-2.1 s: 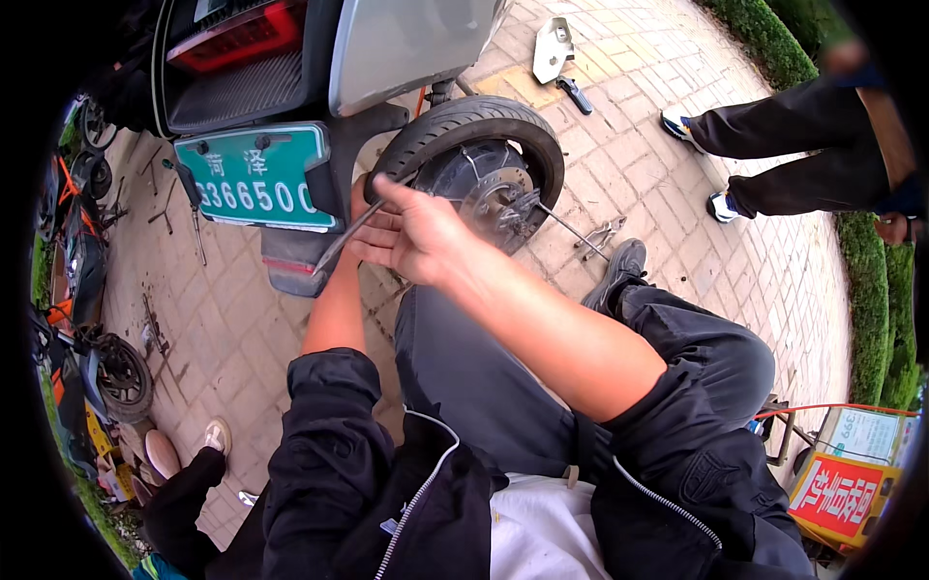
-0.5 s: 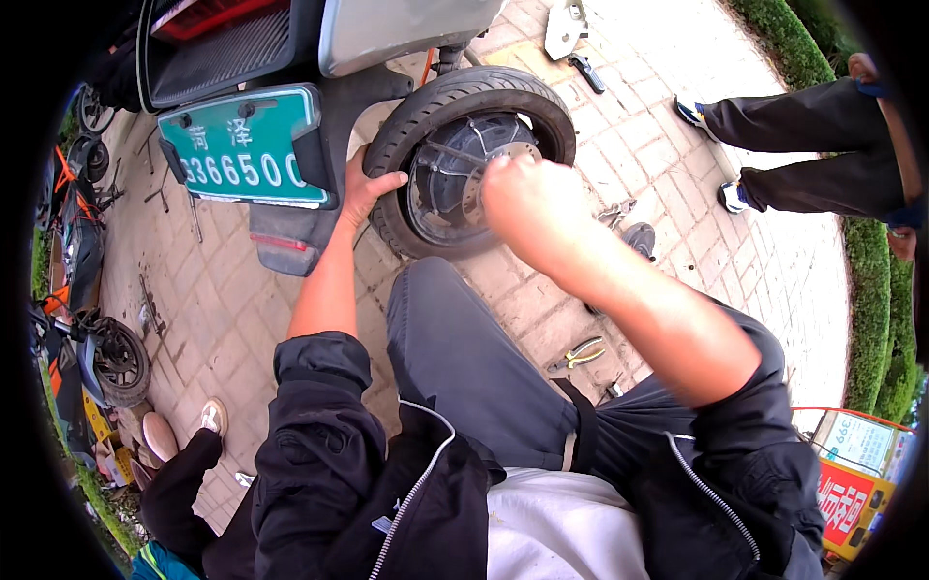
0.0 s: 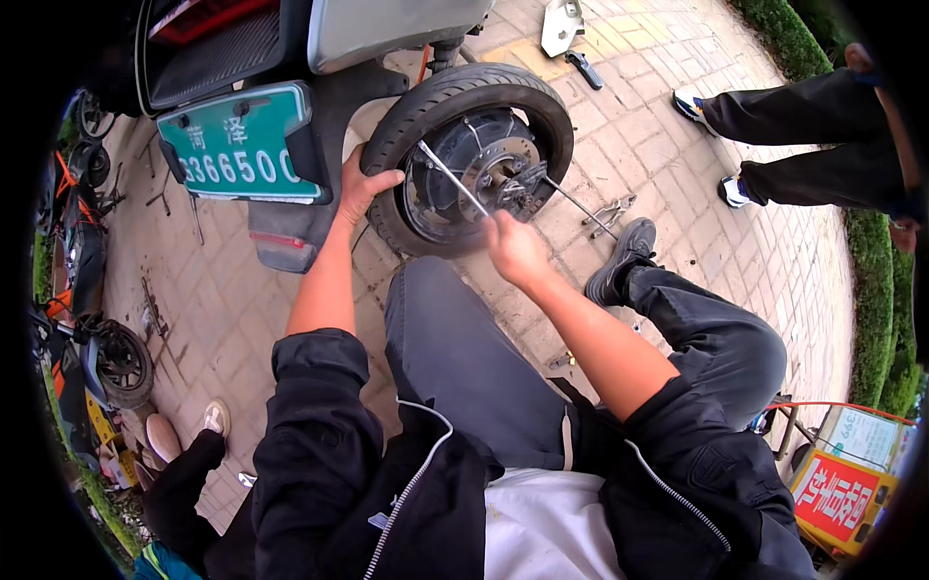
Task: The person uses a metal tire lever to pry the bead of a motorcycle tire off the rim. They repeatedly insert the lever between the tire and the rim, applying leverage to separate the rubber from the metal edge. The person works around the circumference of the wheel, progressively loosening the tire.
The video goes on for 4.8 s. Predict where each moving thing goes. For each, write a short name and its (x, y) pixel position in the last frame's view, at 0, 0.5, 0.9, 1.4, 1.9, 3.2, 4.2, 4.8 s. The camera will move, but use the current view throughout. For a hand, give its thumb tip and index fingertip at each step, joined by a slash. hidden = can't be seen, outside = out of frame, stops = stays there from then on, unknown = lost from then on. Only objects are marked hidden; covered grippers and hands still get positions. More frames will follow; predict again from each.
metal tire lever: (467, 194) (431, 198) (452, 223) (459, 170) (499, 155) (521, 78) (509, 58) (502, 59)
right hand: (483, 223)/(492, 234) (438, 208)/(436, 232) (452, 234)/(445, 258) (458, 177)/(446, 207) (498, 171)/(500, 185) (574, 68)/(555, 70) (554, 36)/(547, 39) (539, 28)/(538, 30)

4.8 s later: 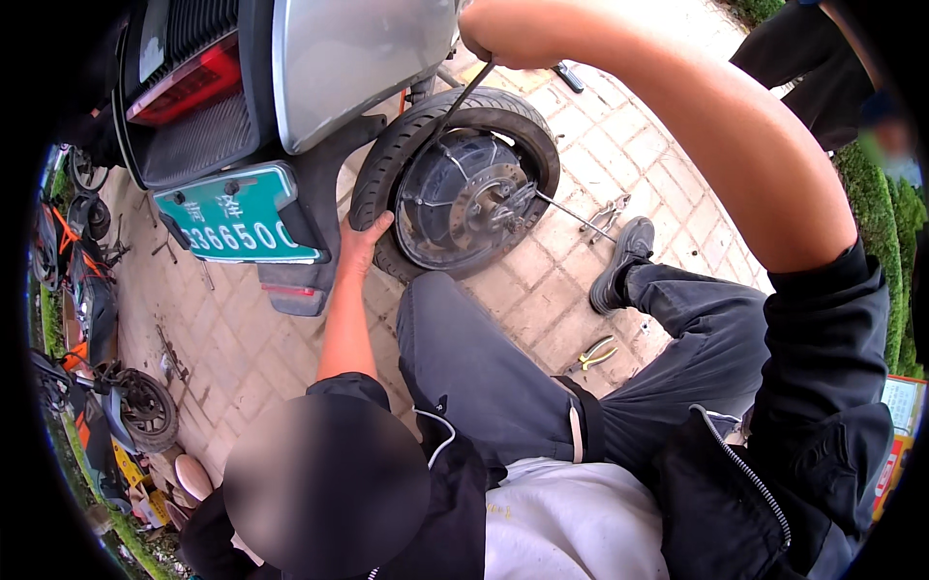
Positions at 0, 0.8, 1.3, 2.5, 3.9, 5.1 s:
metal tire lever: (470, 87) (464, 81) (474, 93) (427, 212) (495, 176) (453, 205)
left hand: (393, 214)/(376, 206) (409, 167)/(377, 167) (407, 166)/(386, 160) (403, 167)/(383, 163) stops
right hand: (502, 50)/(502, 51) (491, 40)/(493, 38) (521, 55)/(516, 57) (428, 235)/(425, 254) (511, 207)/(503, 188) (451, 236)/(456, 220)

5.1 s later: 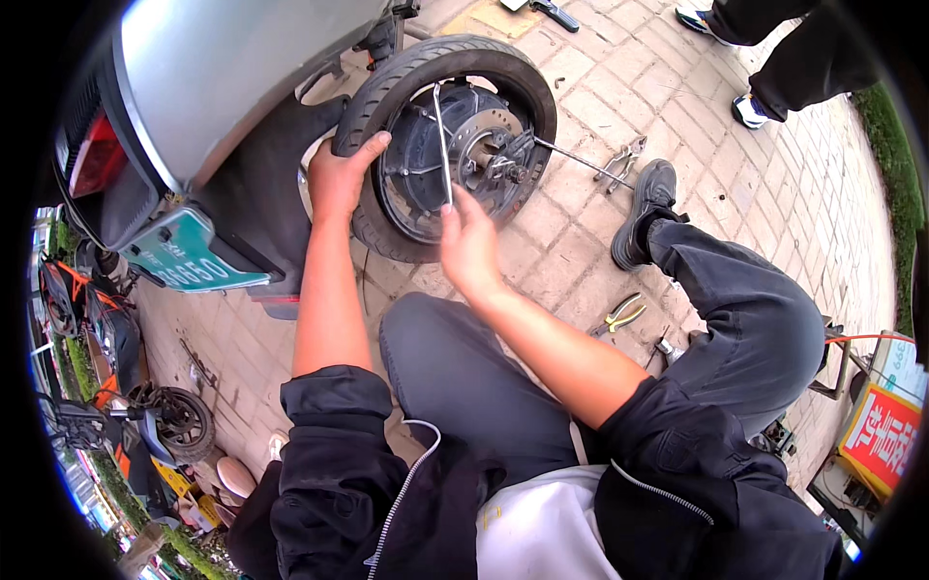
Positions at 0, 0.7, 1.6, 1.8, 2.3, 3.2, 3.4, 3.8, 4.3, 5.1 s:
metal tire lever: (447, 171) (531, 81) (535, 57) (534, 50) (548, 19) (525, 67) (515, 86) (531, 54) (524, 9) outside
scooter wheel with black tire and hub motor: (447, 149) (449, 136) (459, 150) (452, 151) (451, 152) (455, 134) (448, 136) (454, 137) stops
left hand: (387, 138)/(360, 142) (407, 115)/(346, 110) (417, 101)/(385, 99) (411, 106)/(377, 95) (413, 109)/(372, 95) (416, 105)/(377, 93) (412, 107)/(372, 93) (426, 98)/(388, 90) (417, 98)/(381, 87) (414, 107)/(376, 93)
right hand: (449, 205)/(453, 186) (542, 95)/(537, 87) (551, 66)/(547, 55) (549, 63)/(545, 53) (569, 25)/(559, 18) (534, 83)/(536, 78) (522, 109)/(524, 102) (548, 73)/(539, 55) (558, 14)/(553, 10) outside

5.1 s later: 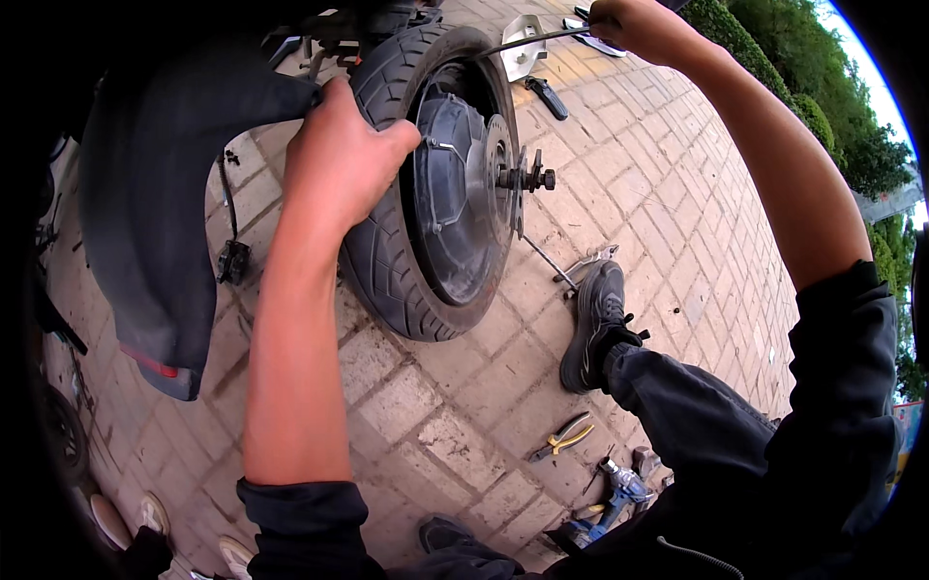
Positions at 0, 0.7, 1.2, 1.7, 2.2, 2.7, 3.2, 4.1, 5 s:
metal tire lever: (555, 35) (535, 23) (516, 20) (510, 21) (508, 26) (504, 30) (525, 41) (550, 40) (489, 219)
scooter wheel with black tire and hub motor: (436, 180) (438, 172) (429, 164) (428, 168) (425, 175) (428, 184) (409, 216) (434, 214) (456, 204)
left hand: (399, 126)/(355, 97) (395, 135)/(345, 99) (381, 165)/(319, 113) (366, 192)/(306, 144) (354, 183)/(328, 175) (378, 211)/(325, 209) (343, 312)/(285, 267) (415, 132)/(400, 106) (427, 138)/(400, 103)
right hand: (594, 31)/(597, 28) (579, 10)/(581, 10) (552, 1)/outside (550, 3)/outside (553, 19)/(562, 15) (536, 29)/(558, 21) (568, 37)/(587, 28) (583, 37)/(589, 32) (501, 231)/(481, 254)

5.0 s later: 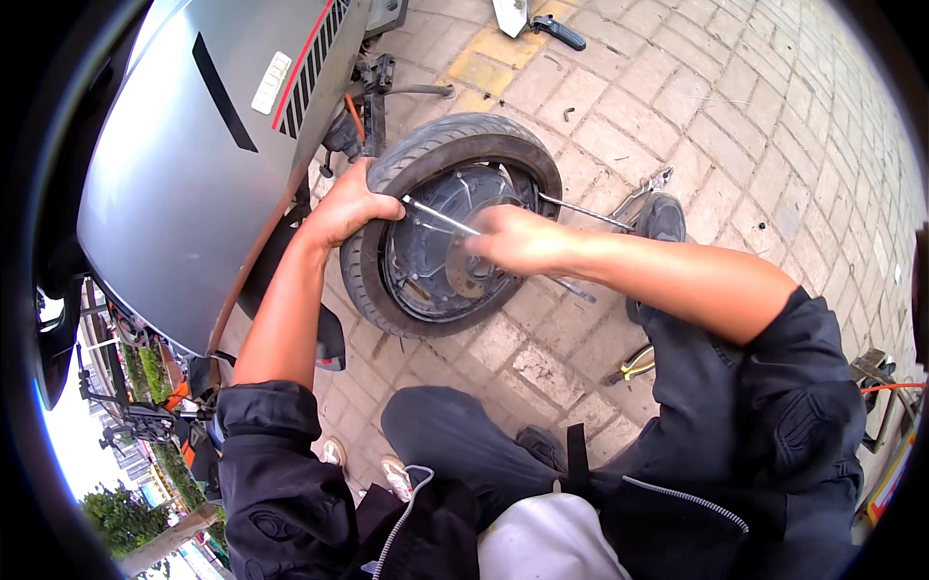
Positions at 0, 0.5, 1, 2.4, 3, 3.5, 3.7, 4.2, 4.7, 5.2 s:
metal tire lever: (472, 232) (436, 261) (424, 291) (512, 100) (537, 62) (495, 235) (484, 263) (479, 224) (476, 199) (475, 179)
scooter wheel with black tire and hub motor: (451, 226) (452, 233) (459, 224) (443, 222) (417, 230) (409, 249) (414, 247) (419, 242) (425, 240) (428, 238)
left hand: (399, 210)/(389, 169) (406, 217)/(387, 169) (431, 176)/(404, 148) (394, 260)/(334, 226) (376, 282)/(348, 263) (377, 263)/(360, 242) (383, 254)/(360, 238) (393, 229)/(347, 202) (389, 213)/(373, 201) (391, 211)/(376, 198)
right hand: (474, 244)/(481, 254) (434, 258)/(436, 290) (428, 271)/(420, 313) (484, 88)/(489, 110) (511, 71)/(533, 97) (502, 247)/(502, 258) (488, 278)/(485, 276) (479, 223)/(470, 226) (463, 185)/(454, 196) (465, 166)/(455, 181)

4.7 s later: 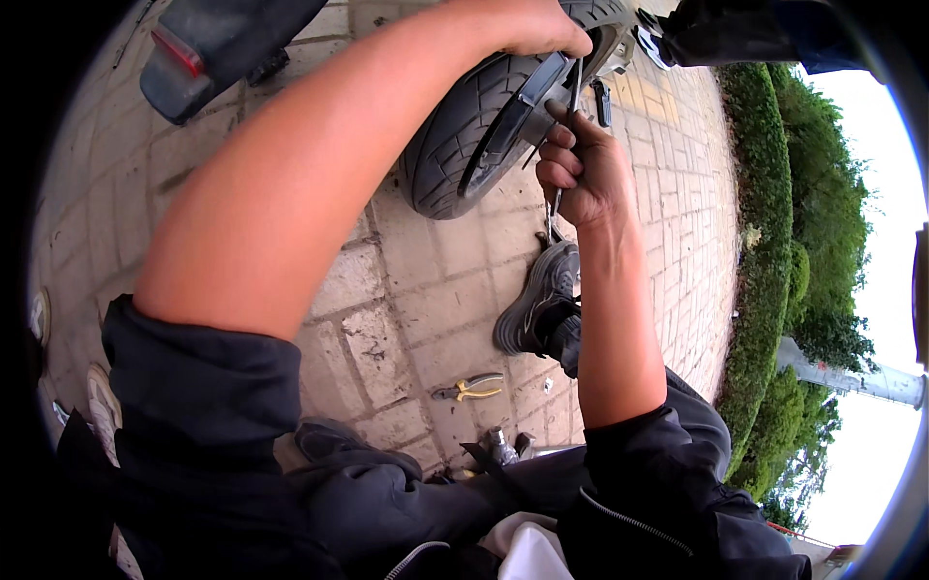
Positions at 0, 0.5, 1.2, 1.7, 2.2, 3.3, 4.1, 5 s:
metal tire lever: (568, 130) (579, 120) (613, 119) (652, 110) (650, 104) (656, 76) (646, 39) (650, 21)
scooter wheel with black tire and hub motor: (508, 99) (513, 101) (507, 100) (508, 100) (511, 100) (530, 89) (539, 86) (536, 78)
left hand: (577, 51)/(519, 18) (579, 53)/(526, 21) (567, 54)/(529, 27) (569, 56)/(533, 33) (568, 54)/(550, 8) (534, 50)/outside (529, 48)/(510, 2) (512, 53)/outside
right hand: (578, 112)/(554, 107) (587, 105)/(563, 100) (617, 120)/(603, 118) (656, 123)/(649, 102) (658, 116)/(649, 101) (671, 93)/(675, 95) (672, 50)/(680, 54) (682, 35)/(691, 33)

